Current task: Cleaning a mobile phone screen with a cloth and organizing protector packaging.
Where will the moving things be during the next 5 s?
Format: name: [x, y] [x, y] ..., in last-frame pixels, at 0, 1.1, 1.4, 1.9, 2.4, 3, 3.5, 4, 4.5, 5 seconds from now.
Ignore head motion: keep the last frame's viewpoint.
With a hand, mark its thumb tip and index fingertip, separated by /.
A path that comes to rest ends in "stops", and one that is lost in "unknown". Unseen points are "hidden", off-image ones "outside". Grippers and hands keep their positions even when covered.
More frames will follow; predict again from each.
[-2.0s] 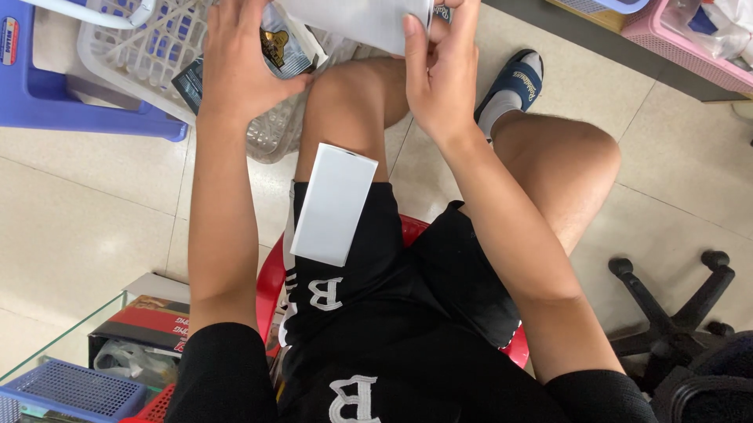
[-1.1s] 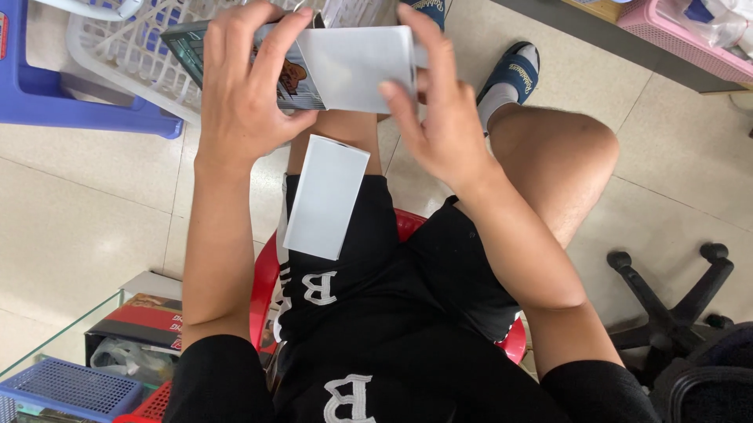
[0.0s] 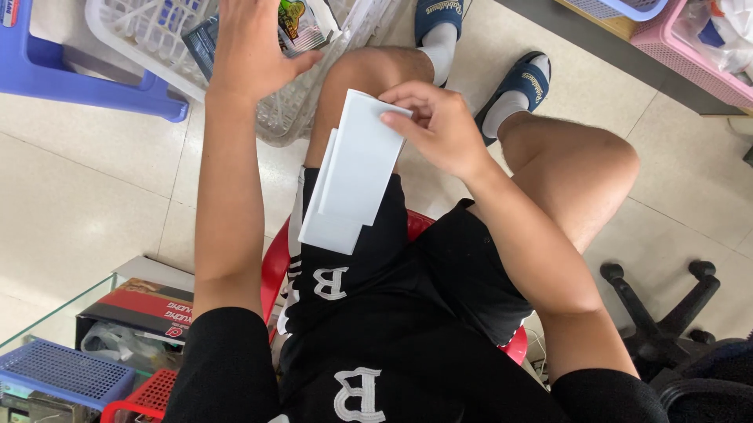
anti-static screen protector box: [282, 29] [257, 50] stops
white protector sleeve: [364, 159] [424, 177] [421, 164] [408, 174] [401, 133] [406, 149] [420, 145] [429, 141] [436, 139] [441, 135]
plain black screen protector: hidden hidden [595, 107] [440, 164] [404, 108] [413, 121] [439, 134] [495, 120] [550, 93] [534, 99]
left hand: [313, 56]/outside [430, 176]/[461, 149] [428, 163]/[458, 150] [414, 151]/[478, 164] [367, 88]/[436, 86] [384, 93]/[426, 97] [417, 125]/[459, 141] [430, 139]/[438, 136] [426, 139]/[428, 129] [423, 139]/[425, 126]
right hand: [385, 124]/[386, 107] [475, 150]/[478, 141] outside/[731, 91] [483, 103]/[483, 105] [396, 225]/[377, 184] [412, 215]/[387, 152] [488, 65]/[488, 7] [517, 107]/[525, 85] [618, 100]/[661, 90] [581, 95]/[622, 86]

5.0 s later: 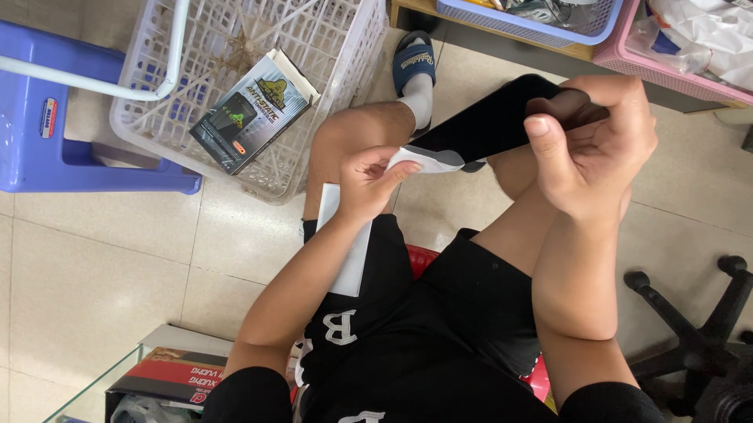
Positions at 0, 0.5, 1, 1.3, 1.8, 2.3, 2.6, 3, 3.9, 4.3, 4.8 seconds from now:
anti-static screen protector box: [254, 113] [254, 113] [254, 113] [254, 113] [254, 113] [254, 113] [254, 113] [254, 113] [272, 107] [267, 105] [255, 102]
white protector sleeve: [424, 162] [424, 165] [424, 160] [418, 162] [424, 167] [414, 160] [409, 169] [397, 161] [405, 78] [355, 83] [369, 96]
plain black screen protector: [494, 120] [488, 122] [548, 98] [515, 107] [476, 126] [432, 119] [427, 130] [404, 135] hidden hidden hidden
left hand: [411, 168]/[411, 156] [416, 168]/[417, 154] [413, 166]/[413, 154] [408, 163]/[407, 150] [418, 168]/[419, 156] [403, 156]/[405, 144] [401, 164]/[402, 150] [393, 150]/[392, 138] [306, 133]/[279, 62] [282, 137]/[268, 59] [271, 130]/[254, 62]
right hand: [532, 111]/[569, 98] [522, 113]/[557, 98] [609, 100]/[654, 77] [560, 98]/[599, 82] [493, 118]/[554, 70] [437, 128]/[469, 110] [441, 154]/[490, 113] [407, 151]/[435, 136] [465, 83]/[472, 72] [412, 104]/[425, 92] [430, 114]/[446, 101]

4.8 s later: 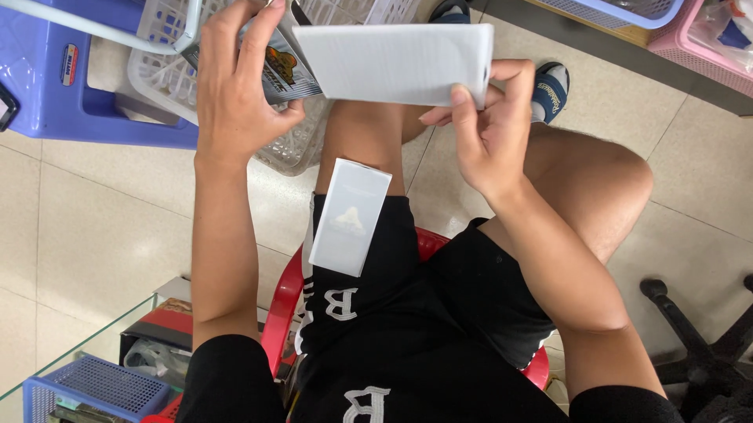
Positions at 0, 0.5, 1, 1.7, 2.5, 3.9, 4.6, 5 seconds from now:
anti-static screen protector box: [273, 61] [290, 79] [341, 93] [294, 66] [279, 85] stops
white protector sleeve: [351, 217] [351, 217] [351, 217] [353, 214] [413, 149] [461, 171] [438, 153] [410, 158]
black screen protector with gold print: hidden hidden hidden hidden hidden hidden [487, 155] [439, 149]
left hand: [288, 95]/[275, 15] [301, 107]/[304, 30] [351, 128]/[347, 52] [312, 91]/[286, 25] [400, 151]/[419, 101] [453, 199]/[478, 163] [424, 151]/[455, 141] [397, 146]/[458, 143]
right hand: [462, 89]/[482, 75] [466, 88]/[491, 80] [397, 143]/[423, 68] [372, 178]/[378, 159] [439, 106]/[450, 76] [475, 143]/[475, 135] [537, 74]/[520, 79] [468, 92]/[477, 70]

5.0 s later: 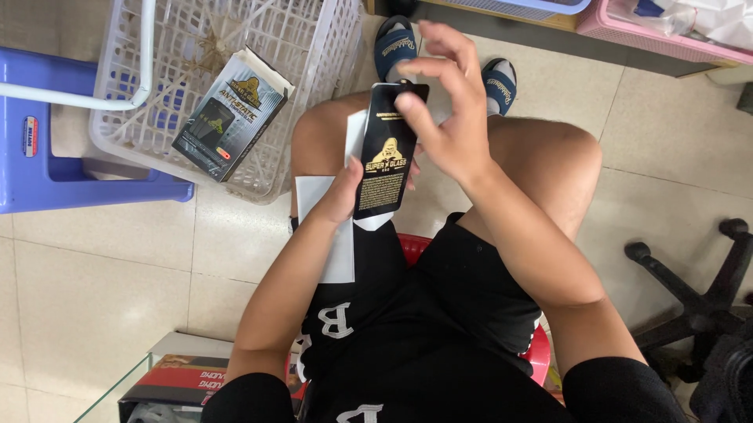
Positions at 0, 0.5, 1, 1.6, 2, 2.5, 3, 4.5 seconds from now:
white protector sleeve: [359, 165] [320, 157] [351, 162] [396, 160] [406, 183] [408, 188] [405, 193] [401, 180]
black screen protector with gold print: [388, 153] [349, 134] [373, 147] [431, 163] [518, 105] [488, 105] [482, 116] [405, 129]
left hand: [349, 157]/[409, 146] [312, 125]/[373, 112] [339, 140]/[391, 146] [392, 174]/[413, 155] [404, 180]/[405, 170] [406, 187]/[396, 185] [406, 188]/[406, 178] [394, 168]/[397, 157]
right hand: [400, 96]/[405, 75] [369, 243]/[333, 209] [393, 167]/[353, 135] [427, 149]/[417, 112] [583, 57]/[611, 8] [535, 75]/[570, 21] [497, 87]/[524, 51] [416, 136]/[417, 98]

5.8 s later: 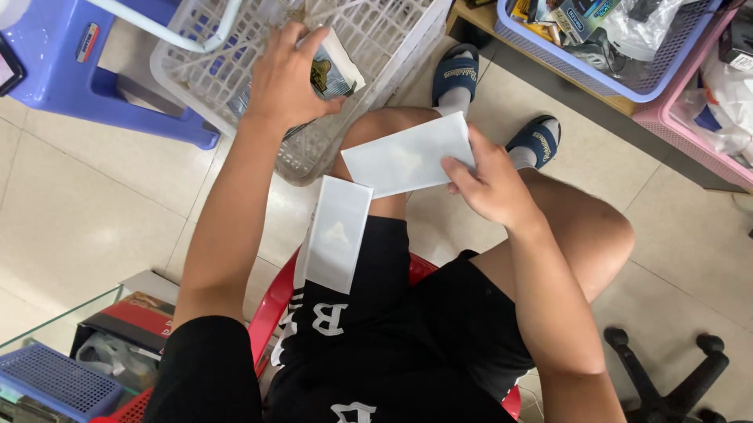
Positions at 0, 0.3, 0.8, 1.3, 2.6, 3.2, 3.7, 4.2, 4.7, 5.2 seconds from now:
anti-static screen protector box: [318, 76] [317, 78] [317, 81] [317, 81] [317, 81] [324, 77] [337, 125] [346, 132] [368, 144] [312, 51]
white protector sleeve: [409, 157] [427, 134] [455, 134] [454, 129] [515, 56] [468, 77] [455, 169] [460, 160] hidden hidden
white protector sleeve: [338, 234] [338, 234] [334, 235] [338, 227] [385, 6] stops
left hand: [341, 104]/[325, 33] [337, 107]/[322, 36] [323, 148]/[318, 134] [338, 160]/[350, 183] unknown
right hand: [444, 161]/[443, 137] [465, 147]/[467, 123] [495, 149]/[499, 125] [502, 141]/[503, 118] [571, 86]/[579, 59] [514, 112]/[532, 80] [501, 199]/[524, 178] [502, 187]/[524, 155] [425, 208]/[434, 120] [393, 45]/[399, 0]

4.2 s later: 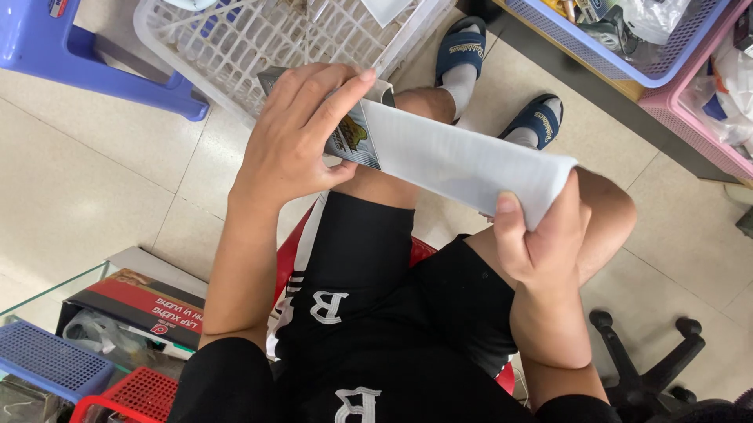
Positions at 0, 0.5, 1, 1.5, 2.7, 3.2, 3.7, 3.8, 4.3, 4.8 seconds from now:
anti-static screen protector box: [339, 123] [363, 139] [303, 33] [286, 30] [296, 45] stops
white protector sleeve: [386, 9] [386, 9] [386, 9] outside [485, 125] [480, 158] [472, 185] [473, 187] [451, 149] [445, 158]
black screen protector with gold print: hidden hidden hidden hidden [496, 122] [489, 154] [487, 178] [483, 175] [661, 166] [442, 114]
left hand: [353, 156]/[370, 76] [372, 177]/[358, 70] [316, 74]/outside [317, 62]/outside [495, 150]/[519, 89] [486, 189]/[509, 160] [471, 218]/[497, 200] [470, 218]/[486, 204] [463, 175]/[506, 151] [401, 78]/[490, 128]
right hand: [505, 191]/[528, 157] [430, 217]/[442, 122] [391, 31]/outside outside [500, 134]/[513, 125] [508, 158]/[522, 143] [505, 187]/[510, 175] [498, 188]/[502, 180] outside [498, 39]/[500, 39]

